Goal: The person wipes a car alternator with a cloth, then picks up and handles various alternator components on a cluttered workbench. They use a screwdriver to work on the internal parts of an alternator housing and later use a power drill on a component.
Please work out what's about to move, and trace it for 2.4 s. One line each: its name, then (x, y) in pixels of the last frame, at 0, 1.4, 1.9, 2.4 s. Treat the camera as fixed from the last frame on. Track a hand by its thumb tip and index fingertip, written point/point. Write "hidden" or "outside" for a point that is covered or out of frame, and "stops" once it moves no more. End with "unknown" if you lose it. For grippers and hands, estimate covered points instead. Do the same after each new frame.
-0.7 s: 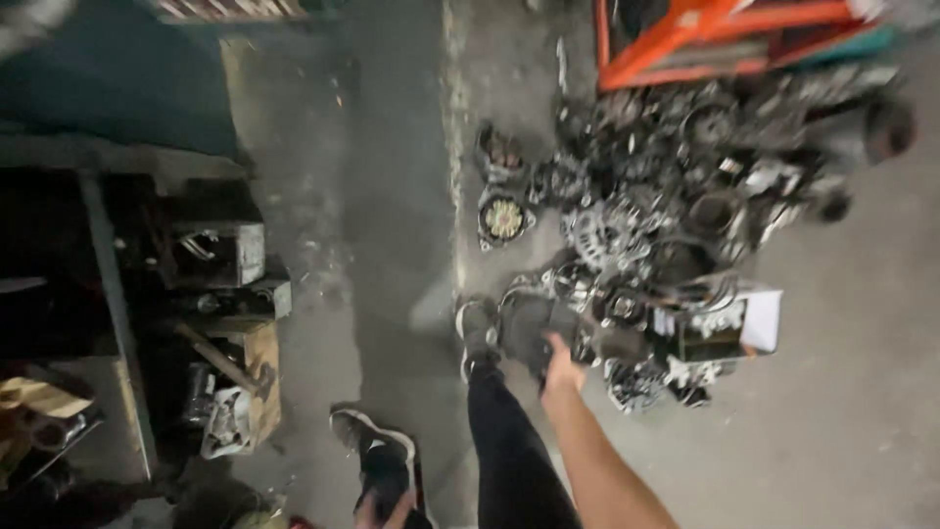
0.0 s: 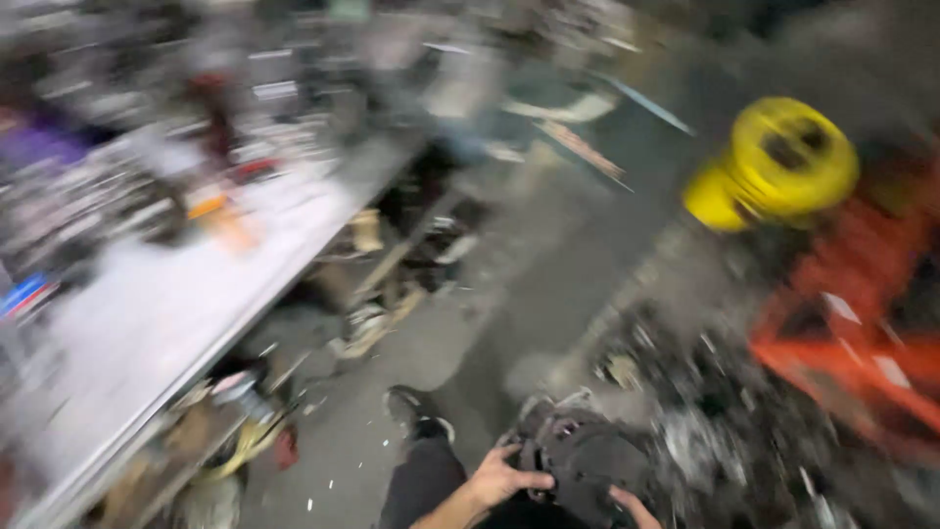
alternator with dark rear cover: (585, 463) (89, 384) (93, 394) (69, 385)
left hand: (546, 476)/(527, 442) (85, 442)/(134, 415) (71, 470)/(69, 456) (13, 488)/(26, 479)
right hand: (603, 502)/(599, 472) (98, 433)/(114, 352) (210, 242)/(220, 232) (193, 234)/(205, 210)

